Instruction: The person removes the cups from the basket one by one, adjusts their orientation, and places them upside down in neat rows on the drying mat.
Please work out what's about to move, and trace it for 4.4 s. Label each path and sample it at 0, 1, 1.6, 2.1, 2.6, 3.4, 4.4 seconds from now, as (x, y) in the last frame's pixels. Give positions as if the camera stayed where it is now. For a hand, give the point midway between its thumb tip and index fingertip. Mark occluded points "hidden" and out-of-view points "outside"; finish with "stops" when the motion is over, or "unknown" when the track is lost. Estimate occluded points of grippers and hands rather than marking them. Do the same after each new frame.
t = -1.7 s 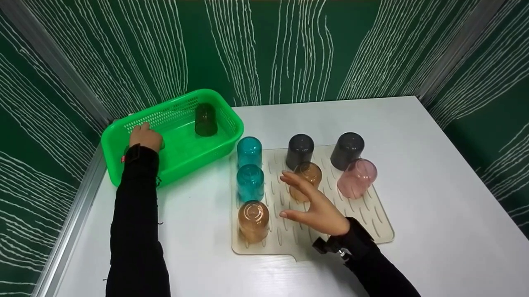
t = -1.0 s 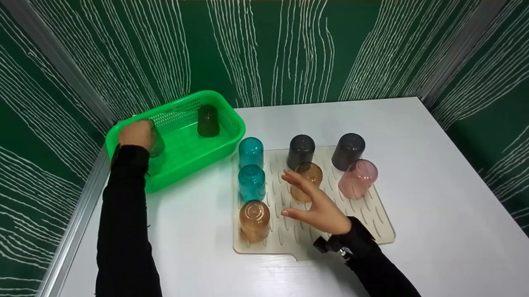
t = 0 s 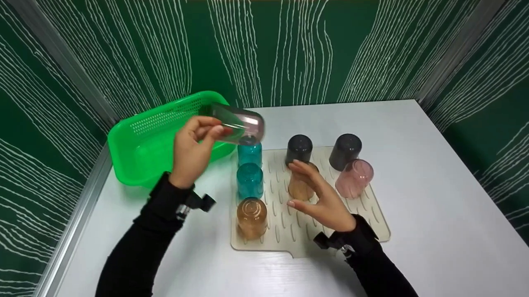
translucent pink cup: (235, 125) (292, 186) (296, 189) (317, 188) (313, 207) (311, 214) (312, 214)
left hand: (232, 126) (276, 186) (280, 192) (249, 182) (244, 181) (244, 183) (246, 185)
right hand: (303, 182) (316, 182) (320, 185) (337, 184) (325, 201) (321, 210) (325, 194)

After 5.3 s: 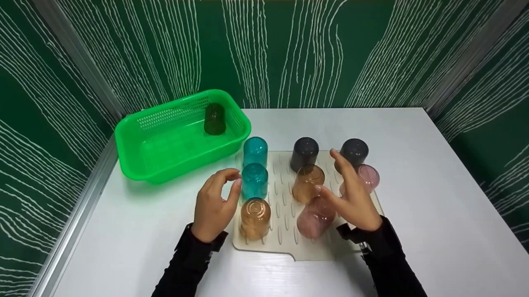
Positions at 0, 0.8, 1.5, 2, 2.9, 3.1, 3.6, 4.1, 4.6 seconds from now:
left hand: (251, 175) (228, 109) (219, 103) (222, 113) (224, 124) (224, 125) (223, 123) (218, 131) (209, 126)

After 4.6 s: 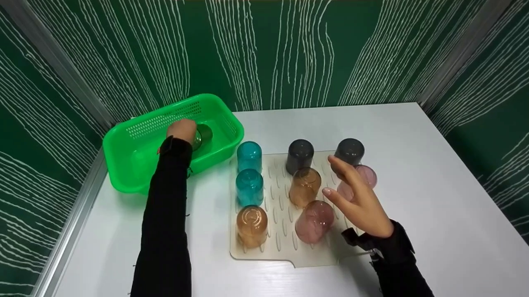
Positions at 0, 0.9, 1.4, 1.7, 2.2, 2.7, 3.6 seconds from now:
translucent amber cup: (199, 136) (217, 121) (281, 175) (300, 200) (303, 209) (302, 212) hidden
left hand: (201, 132) (210, 112) (273, 161) (291, 182) (295, 192) (296, 195) unknown
right hand: (338, 174) (338, 174) (338, 174) (331, 182) (323, 192) (324, 195) unknown

